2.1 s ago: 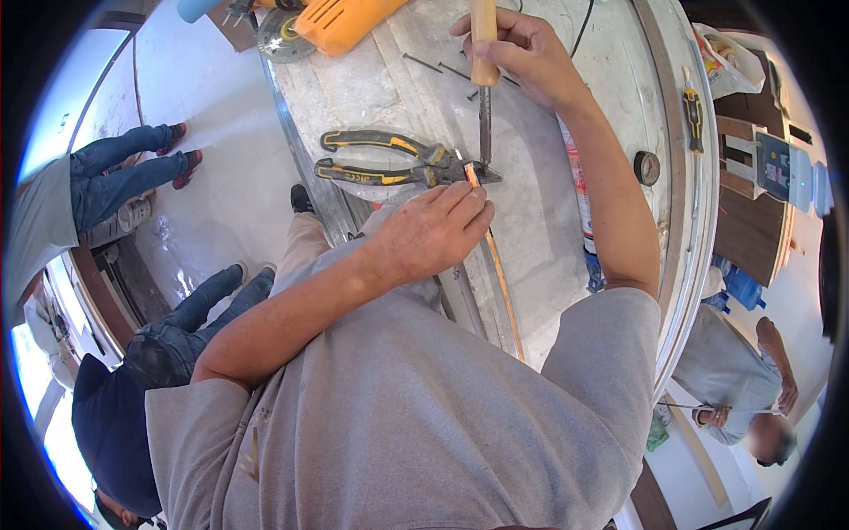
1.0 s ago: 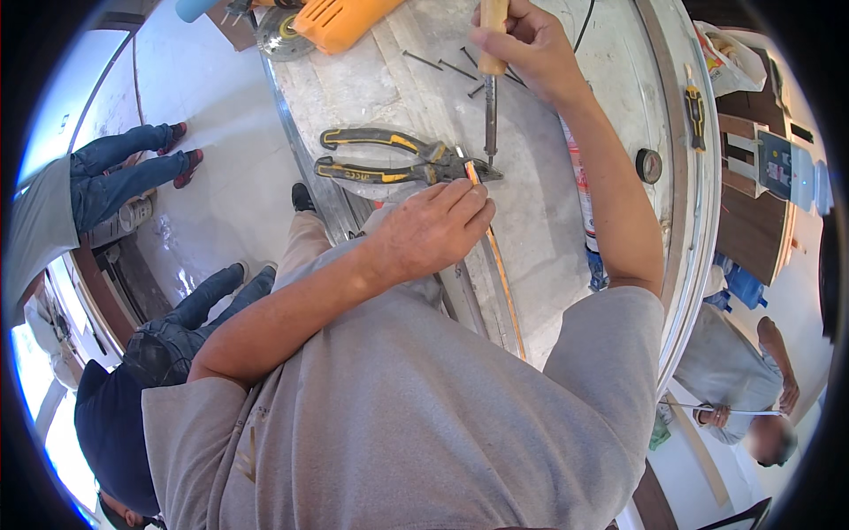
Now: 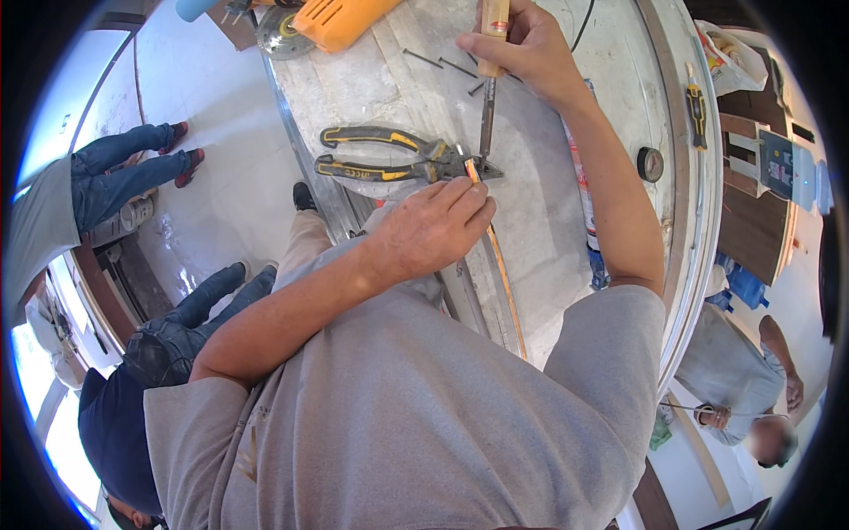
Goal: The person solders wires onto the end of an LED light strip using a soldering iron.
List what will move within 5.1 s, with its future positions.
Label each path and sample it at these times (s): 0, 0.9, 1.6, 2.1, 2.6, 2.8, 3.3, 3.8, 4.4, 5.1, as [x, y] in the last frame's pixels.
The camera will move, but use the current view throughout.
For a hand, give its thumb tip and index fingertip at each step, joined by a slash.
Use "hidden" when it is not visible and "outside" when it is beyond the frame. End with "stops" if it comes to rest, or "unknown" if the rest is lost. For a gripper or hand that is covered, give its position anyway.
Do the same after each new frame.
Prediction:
soldering iron with wooden handle: [491, 74] [505, 64] [499, 72] [506, 72] [502, 69] [511, 67] [498, 61] [499, 60] [495, 63] [482, 62]
right hand: [466, 41]/[479, 15] [468, 34]/[488, 13] [475, 42]/[482, 19] [488, 38]/[479, 15] [487, 28]/[487, 12] [492, 26]/[490, 10] [488, 14]/[487, 5] [485, 13]/[481, 3] [478, 17]/[477, 8] [469, 19]/[472, 18]

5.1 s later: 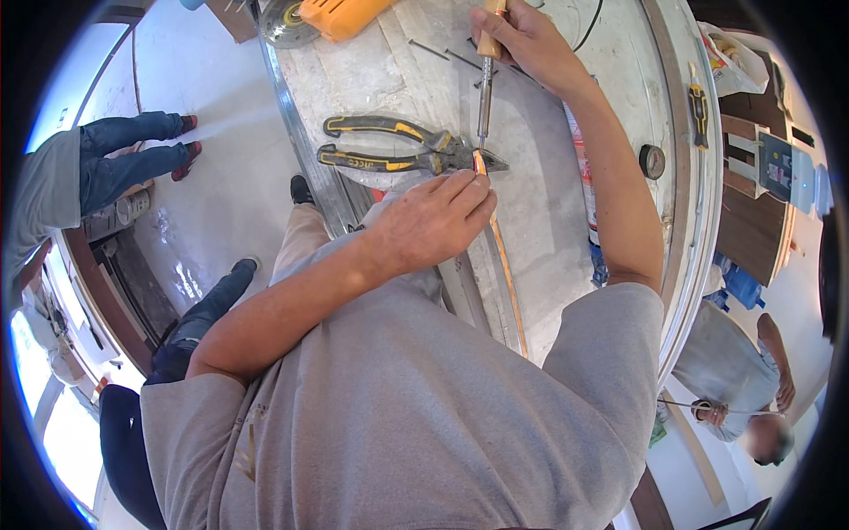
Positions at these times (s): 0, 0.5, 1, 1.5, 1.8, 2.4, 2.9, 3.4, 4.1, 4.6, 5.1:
right hand: [477, 12]/[480, 12] [474, 15]/[477, 10] [476, 15]/[479, 13] [480, 11]/[483, 9] [479, 11]/[484, 6] [479, 9]/outside stops

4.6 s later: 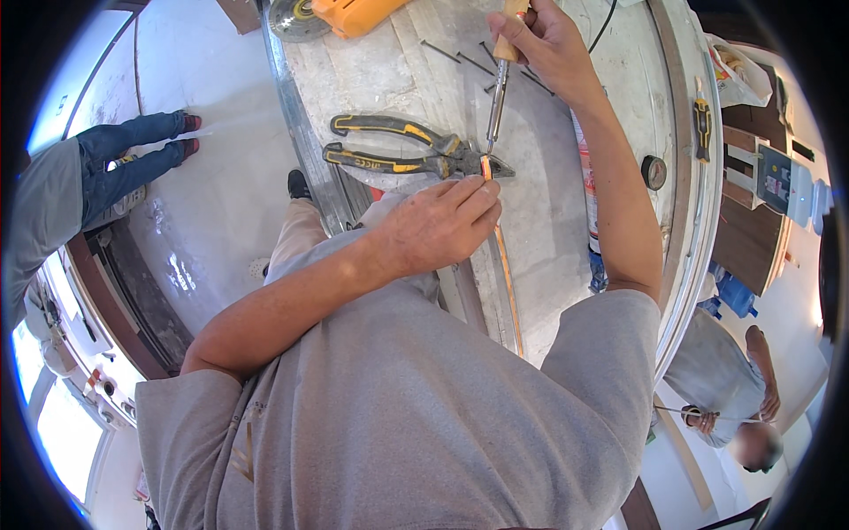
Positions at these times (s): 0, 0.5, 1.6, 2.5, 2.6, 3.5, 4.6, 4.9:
right hand: [494, 17]/outside [496, 17]/[499, 1] [492, 21]/[504, 5] [475, 31]/[489, 7] [475, 31]/[489, 7] [501, 12]/outside [493, 15]/[502, 0] [490, 17]/[498, 2]

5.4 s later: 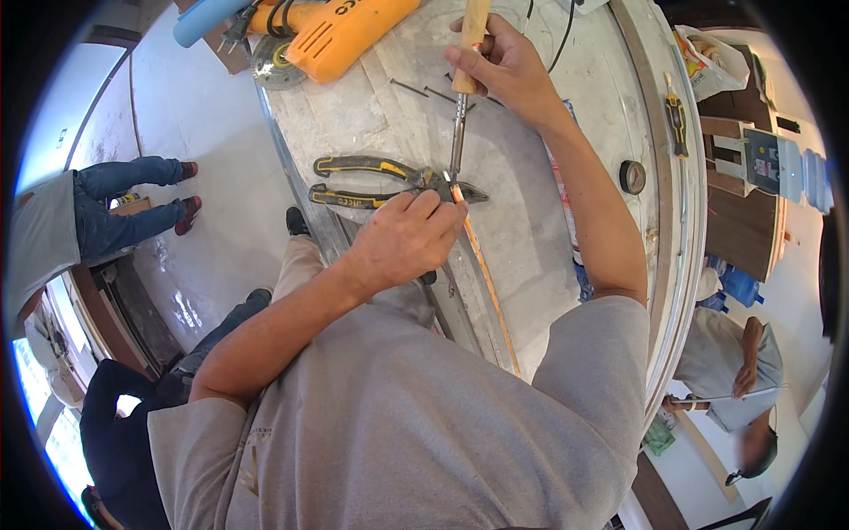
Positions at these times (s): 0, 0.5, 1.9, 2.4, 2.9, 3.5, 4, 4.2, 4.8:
right hand: [449, 53]/[457, 31] [448, 55]/[455, 34] [451, 52]/[447, 24] [452, 50]/[446, 23] [449, 54]/[446, 19] [452, 50]/[447, 20] [454, 47]/[443, 18] [454, 47]/[444, 16] [454, 45]/[440, 29]

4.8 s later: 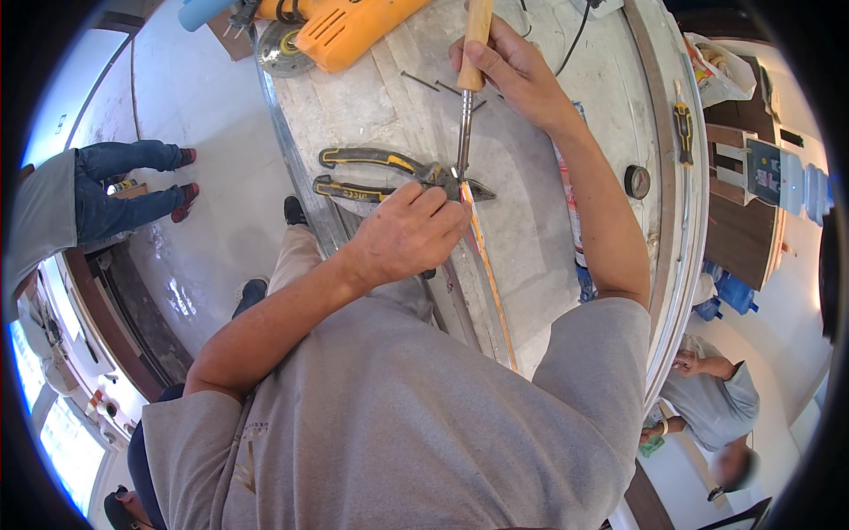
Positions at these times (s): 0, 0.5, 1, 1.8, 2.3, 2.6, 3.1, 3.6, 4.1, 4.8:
soldering iron with wooden handle: [470, 90] [479, 72] [486, 45] [573, 250] [570, 238] [552, 239] [557, 247] [576, 257] [555, 250] [537, 258]
short red wire: hidden hidden [416, 156] [389, 144] [381, 134] stops
short thin dark wire: hidden hidden [372, 104] [392, 96] [376, 82] hidden hidden hidden hidden [418, 127]
left hand: [449, 223]/[464, 206] [449, 228]/[467, 210] [383, 155]/[409, 133] [372, 129]/[398, 121] [350, 113]/[383, 101] [360, 108]/[382, 98] [397, 205]/[419, 215] [431, 254]/[452, 244] [389, 121]/[426, 115] [421, 186]/[431, 161]
right hand: [469, 39]/[455, 22] [487, 25]/[473, 12] [511, 10]/outside [599, 284]/[602, 268] [598, 272]/[595, 255] [580, 274]/[576, 262] [573, 288]/[576, 266] [597, 297]/[593, 271] [572, 287]/[573, 262] [558, 288]/[558, 273]

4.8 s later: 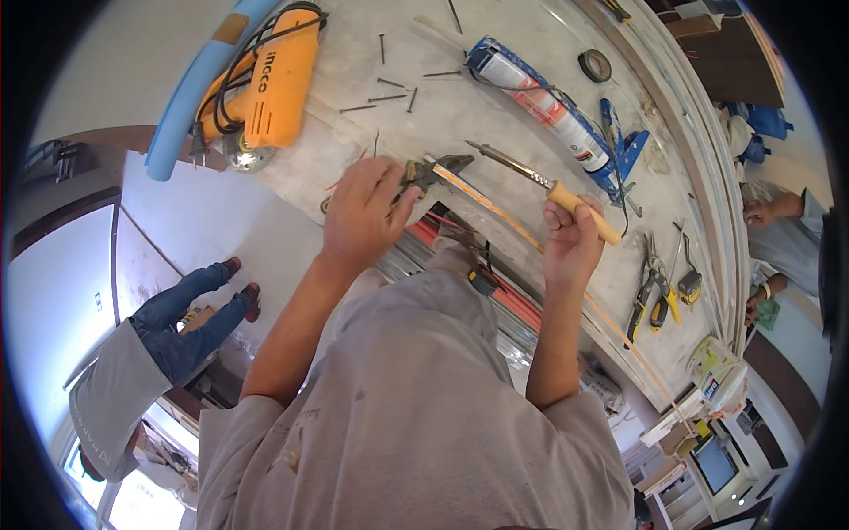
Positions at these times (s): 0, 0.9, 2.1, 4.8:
soldering iron with wooden handle: [550, 188] [534, 179] [542, 195] hidden
short thin dark wire: [375, 146] [432, 161] hidden hidden
left hand: [409, 188]/[402, 164] [440, 205]/[459, 176] [432, 204]/[444, 175] [429, 199]/[442, 177]
right hand: [583, 204]/[578, 191] [568, 200]/[562, 182] [578, 203]/[572, 191] unknown

